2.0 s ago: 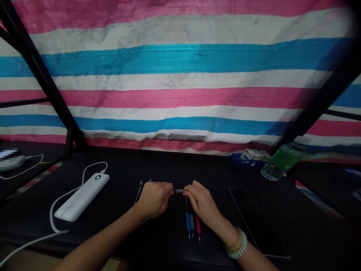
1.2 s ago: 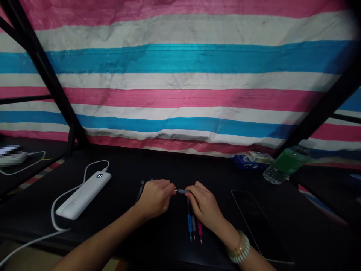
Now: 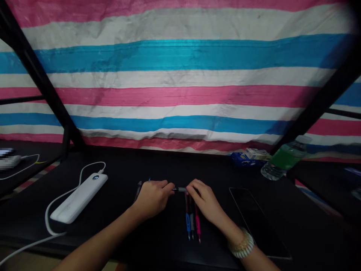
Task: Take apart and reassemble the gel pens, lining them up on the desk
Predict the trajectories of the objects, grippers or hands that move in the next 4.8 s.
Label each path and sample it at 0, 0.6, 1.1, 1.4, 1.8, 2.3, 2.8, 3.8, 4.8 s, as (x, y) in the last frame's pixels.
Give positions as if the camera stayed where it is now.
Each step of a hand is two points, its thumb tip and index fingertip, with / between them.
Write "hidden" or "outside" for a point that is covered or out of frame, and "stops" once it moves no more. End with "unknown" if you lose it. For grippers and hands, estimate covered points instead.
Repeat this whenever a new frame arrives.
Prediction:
black gel pen with gray grip: (177, 189) (176, 189) (179, 184) (180, 183) (180, 180) (180, 181) (180, 183) (178, 186) (177, 192)
left hand: (172, 191)/(172, 190) (172, 191)/(173, 188) (168, 184)/(171, 185) (165, 181)/(168, 182) (162, 179)/(167, 179) (163, 178)/(166, 179) (166, 181)/(169, 181) (172, 186)/(173, 185) (174, 191)/(175, 189)
right hand: (187, 188)/(187, 193) (186, 189)/(186, 192) (190, 188)/(191, 186) (196, 186)/(199, 184) (202, 186)/(204, 184) (204, 186)/(206, 184) (202, 188)/(205, 185) (189, 189)/(187, 185) (186, 192)/(188, 198)

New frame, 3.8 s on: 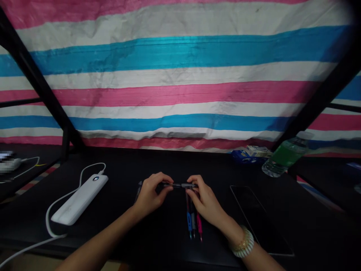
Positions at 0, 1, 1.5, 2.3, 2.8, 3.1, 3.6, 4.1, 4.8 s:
black gel pen with gray grip: (178, 185) (177, 191) (180, 192) (179, 198) (176, 188) (160, 187) (158, 196) (151, 193) (147, 199)
left hand: (172, 186)/(173, 185) (174, 190)/(175, 188) (173, 188)/(181, 188) (170, 194)/(182, 194) (169, 179)/(162, 167) (164, 171)/(158, 163) (166, 176)/(161, 169) (162, 175)/(160, 167) (157, 177)/(157, 170)
right hand: (189, 188)/(187, 184) (185, 191)/(188, 197) (184, 194)/(186, 199) (185, 192)/(191, 207) (184, 191)/(179, 206) (190, 182)/(183, 180) (197, 177)/(191, 181) stops

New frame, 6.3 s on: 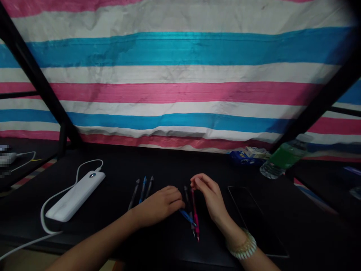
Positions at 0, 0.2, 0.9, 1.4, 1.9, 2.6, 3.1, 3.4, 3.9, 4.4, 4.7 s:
red gel pen with blue grip: (182, 211) (181, 196) (177, 196) (176, 196) (175, 191) (173, 188) (174, 189) (174, 188) (177, 185) (179, 181) (179, 182)
left hand: (181, 206)/(184, 210) (177, 195)/(181, 195) (173, 197)/(170, 200) (173, 196)/(169, 207) (172, 191)/(170, 194) (169, 190)/(170, 189) (168, 190)/(171, 189) (167, 189)/(173, 188) (165, 184)/(169, 184) (161, 180)/(165, 178) (162, 181)/(166, 178)
right hand: (195, 176)/(191, 181) (188, 184)/(183, 186) (186, 195)/(184, 202) (183, 195)/(181, 198) (184, 190)/(181, 194) (185, 189)/(185, 190) (183, 190)/(185, 192) (184, 189)/(185, 192) (194, 188)/(193, 186) (202, 185)/(202, 183) (204, 185)/(204, 183)

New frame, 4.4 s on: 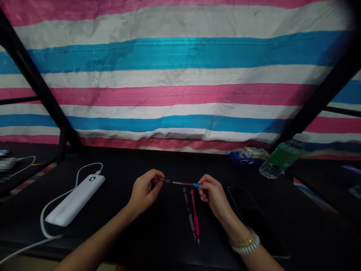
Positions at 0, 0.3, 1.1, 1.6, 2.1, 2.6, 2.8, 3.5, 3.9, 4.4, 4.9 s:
red gel pen with blue grip: (178, 183) (179, 183) (177, 185) (176, 185) (175, 187) (174, 185) (175, 185) (173, 188) (172, 189) (173, 183) (162, 188)
left hand: (160, 182)/(165, 180) (161, 183)/(165, 180) (167, 186)/(169, 184) (168, 185)/(170, 183) (169, 188)/(170, 186) (167, 185)/(169, 183) (167, 185)/(169, 184) (165, 185)/(174, 183) (162, 186)/(174, 185) (162, 182)/(170, 174) (159, 172)/(154, 161)
right hand: (201, 186)/(201, 185) (203, 186)/(203, 185) (190, 187)/(191, 185) (189, 186)/(187, 184) (189, 184)/(188, 192) (188, 185)/(187, 188) (189, 186)/(187, 183) (186, 188)/(186, 192) (186, 186)/(193, 201) (185, 185)/(187, 199) (187, 186)/(176, 185)

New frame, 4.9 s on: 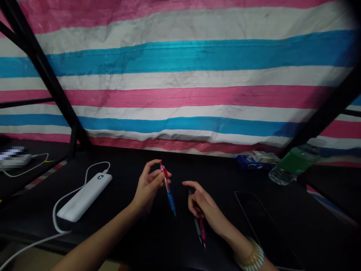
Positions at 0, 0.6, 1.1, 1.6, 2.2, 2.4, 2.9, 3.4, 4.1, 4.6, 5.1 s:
red gel pen with blue grip: (168, 189) (167, 192) (161, 192) (160, 194) (161, 185) (161, 185) (161, 185) (161, 185) (161, 185) hidden hidden
black gel pen with gray grip: (196, 223) (196, 223) (196, 223) (196, 223) (196, 223) (196, 223) (187, 198) (183, 196) (182, 191) (181, 190) (180, 189)
left hand: (166, 173)/(161, 162) (168, 175)/(166, 166) (166, 174)/(163, 166) (165, 175)/(163, 169) (162, 184)/(167, 171) (181, 207)/(194, 198) (179, 199)/(187, 199) (177, 197)/(176, 201) (175, 192)/(180, 188) (176, 193)/(179, 187) (174, 191)/(175, 189)
right hand: (193, 188)/(182, 187) (197, 186)/(186, 186) (197, 186)/(186, 185) (197, 186)/(187, 185) (205, 181)/(196, 180) (214, 178)/(206, 179) (194, 188)/(190, 193) (194, 197)/(191, 203) (192, 191)/(188, 192) (192, 188)/(193, 195) (192, 189)/(192, 193)

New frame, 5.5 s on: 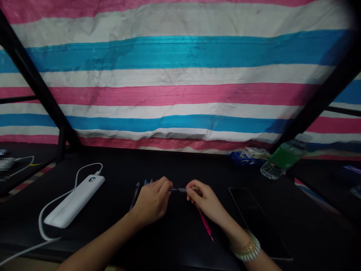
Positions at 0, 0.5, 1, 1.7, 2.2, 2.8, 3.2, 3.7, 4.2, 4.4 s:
black gel pen with gray grip: (175, 190) (179, 187) (181, 183) (180, 184) (178, 183) (177, 186) (176, 186) (175, 185) (175, 187) (175, 189)
left hand: (169, 191)/(173, 190) (167, 188)/(170, 186) (163, 184)/(168, 182) (166, 184)/(168, 182) (167, 184)/(169, 182) (169, 186)/(171, 185) (169, 186)/(173, 185) (167, 184)/(171, 183) (169, 186)/(173, 186) (168, 186)/(174, 186)
right hand: (186, 189)/(187, 194) (199, 189)/(198, 185) (205, 186)/(206, 184) (205, 187)/(206, 184) (190, 185)/(192, 182) (190, 184)/(190, 190) (191, 185)/(188, 188) (189, 187)/(188, 186) (188, 187)/(190, 196) (187, 190)/(190, 199)

